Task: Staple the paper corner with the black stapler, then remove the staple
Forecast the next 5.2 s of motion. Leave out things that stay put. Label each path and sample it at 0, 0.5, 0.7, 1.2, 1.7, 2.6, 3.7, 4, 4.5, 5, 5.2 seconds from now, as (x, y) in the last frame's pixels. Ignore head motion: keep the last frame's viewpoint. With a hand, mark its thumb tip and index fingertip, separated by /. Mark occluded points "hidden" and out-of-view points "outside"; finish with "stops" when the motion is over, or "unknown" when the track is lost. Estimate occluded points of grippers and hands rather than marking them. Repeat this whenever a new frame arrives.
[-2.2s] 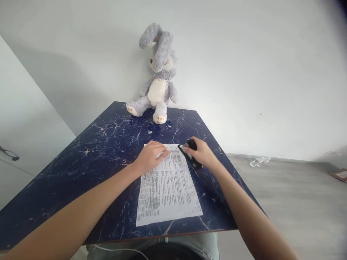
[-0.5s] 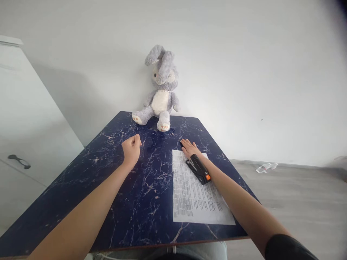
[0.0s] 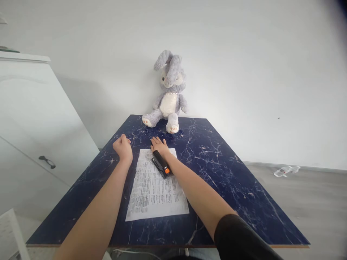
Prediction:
black stapler with orange button: (161, 164) (161, 164) (161, 164) (184, 168) (191, 169) (188, 173) (187, 164) (190, 164) (189, 164) (187, 166) (187, 166)
printed white paper: (157, 183) (157, 183) (157, 183) (157, 183) (188, 185) stops
small silver staple strip: (146, 139) (146, 139) (146, 139) (146, 139) (146, 139) (146, 139) (146, 139) (146, 139) (146, 139) (151, 142) (153, 143)
right hand: (151, 146)/(151, 140) (154, 148)/(154, 141) (168, 149)/(167, 142) (183, 176)/(181, 166) (195, 175)/(190, 170) (191, 180)/(182, 166) (188, 169)/(187, 165) (187, 168)/(183, 157) (189, 168)/(183, 162) (214, 151)/(212, 150) (212, 151)/(210, 152)

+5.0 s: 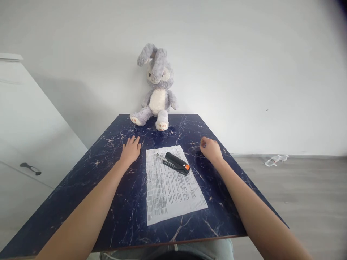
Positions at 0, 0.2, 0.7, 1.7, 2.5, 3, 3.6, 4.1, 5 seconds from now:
black stapler with orange button: (177, 163) (177, 163) (177, 163) (177, 163) (177, 163) (172, 163) (187, 150) (193, 159) (184, 170)
printed white paper: (171, 182) (171, 182) (171, 182) (171, 182) (171, 182) (171, 182) (172, 184) (169, 181) (164, 192)
small silver staple strip: (140, 142) (142, 142) (147, 145) (162, 153) hidden hidden hidden hidden hidden
small shiny staple piece: hidden (198, 146) (193, 141) stops
left hand: (139, 143)/(139, 137) (139, 147)/(142, 143) (139, 147)/(143, 147) (161, 155)/(166, 153) (162, 158)/(164, 159) (160, 161)/(164, 155) (164, 156)/(164, 148) (161, 154)/(165, 150) (170, 173)/(175, 163)
right hand: (203, 146)/(200, 145) (200, 147)/(199, 147) (196, 145)/(195, 136) (194, 147)/(191, 141) (193, 147)/(190, 143) (170, 168)/(170, 164) (185, 152)/(185, 148) (189, 165)/(189, 161) (174, 160)/(180, 169)

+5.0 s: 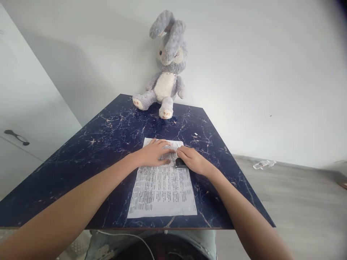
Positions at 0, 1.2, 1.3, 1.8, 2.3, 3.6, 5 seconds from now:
black stapler with orange button: (183, 162) (179, 162) (182, 162) (208, 161) (177, 162) (149, 153) (146, 152)
left hand: (170, 163)/(176, 154) (170, 160)/(173, 157) (171, 161)/(175, 157) (170, 160)/(176, 154) (157, 135)/(163, 137) (131, 125)/(135, 122) (128, 122)/(137, 121)
right hand: (177, 150)/(181, 159) (176, 152)/(175, 153) (175, 154)/(173, 159) (205, 162)/(205, 162) (177, 165)/(181, 163) (149, 131)/(144, 131) (152, 157)/(150, 152)

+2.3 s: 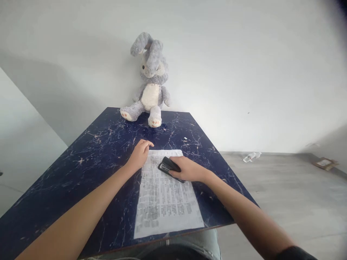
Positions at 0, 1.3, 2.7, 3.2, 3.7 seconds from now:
black stapler with orange button: (171, 169) (143, 163) (139, 164) (146, 156) (154, 145)
left hand: (148, 145)/(154, 147) (122, 138)/(125, 135) (118, 136)/(127, 133) (123, 138)/(131, 135) (142, 142)/(143, 139)
right hand: (171, 172)/(174, 170) (141, 142)/(135, 143) (145, 169)/(142, 163) (147, 161)/(143, 153) (158, 154)/(145, 153)

